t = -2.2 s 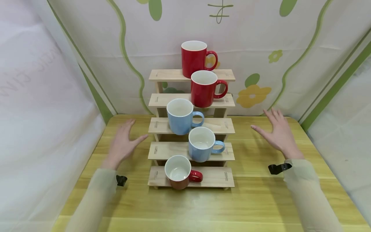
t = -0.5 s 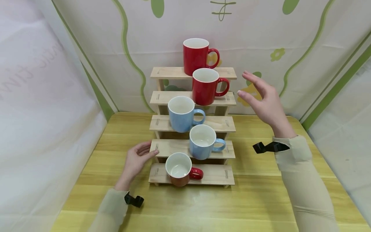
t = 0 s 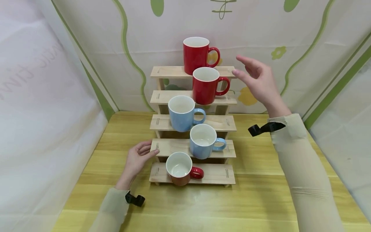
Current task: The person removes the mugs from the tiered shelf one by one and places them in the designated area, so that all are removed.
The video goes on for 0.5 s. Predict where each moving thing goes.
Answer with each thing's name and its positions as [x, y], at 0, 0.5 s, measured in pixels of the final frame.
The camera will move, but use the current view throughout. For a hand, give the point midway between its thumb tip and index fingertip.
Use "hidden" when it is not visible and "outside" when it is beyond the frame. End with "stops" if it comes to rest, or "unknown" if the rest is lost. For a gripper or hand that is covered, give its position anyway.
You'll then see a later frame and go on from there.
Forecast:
right hand: [236, 62] [226, 47]

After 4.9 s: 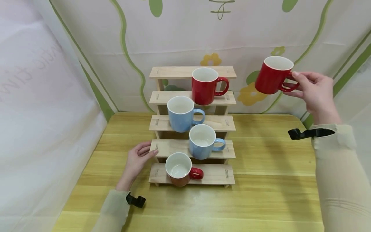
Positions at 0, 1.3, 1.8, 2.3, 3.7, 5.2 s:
red mug: [274, 75] [250, 110] [246, 115] [245, 116] stops
right hand: [295, 71] [263, 111] [257, 116] [255, 117] [259, 99] [223, 77]

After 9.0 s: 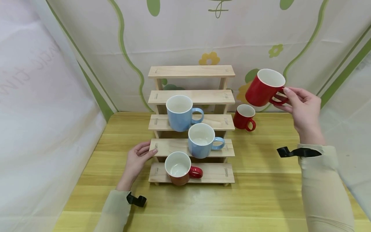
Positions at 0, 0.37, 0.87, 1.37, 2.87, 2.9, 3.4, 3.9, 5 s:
red mug: [265, 88] [274, 93] [281, 100] [279, 105] [263, 115] stops
right hand: [285, 88] [295, 94] [301, 101] [296, 107] [274, 117] [274, 117] [273, 118] [272, 119] [281, 103]

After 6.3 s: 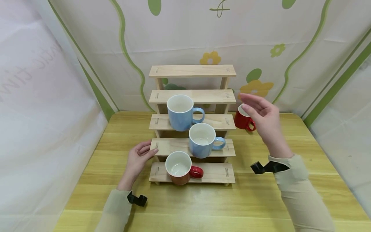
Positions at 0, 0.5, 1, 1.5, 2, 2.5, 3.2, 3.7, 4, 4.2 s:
light blue mug: [180, 113] [180, 113] [180, 113] [180, 113] [180, 112] [180, 112] [181, 111] [187, 105] [194, 101] [200, 100]
right hand: [244, 100] [217, 104] [203, 106] [197, 110] [196, 109] [196, 111] [198, 109] [204, 103] [211, 100] [217, 99]

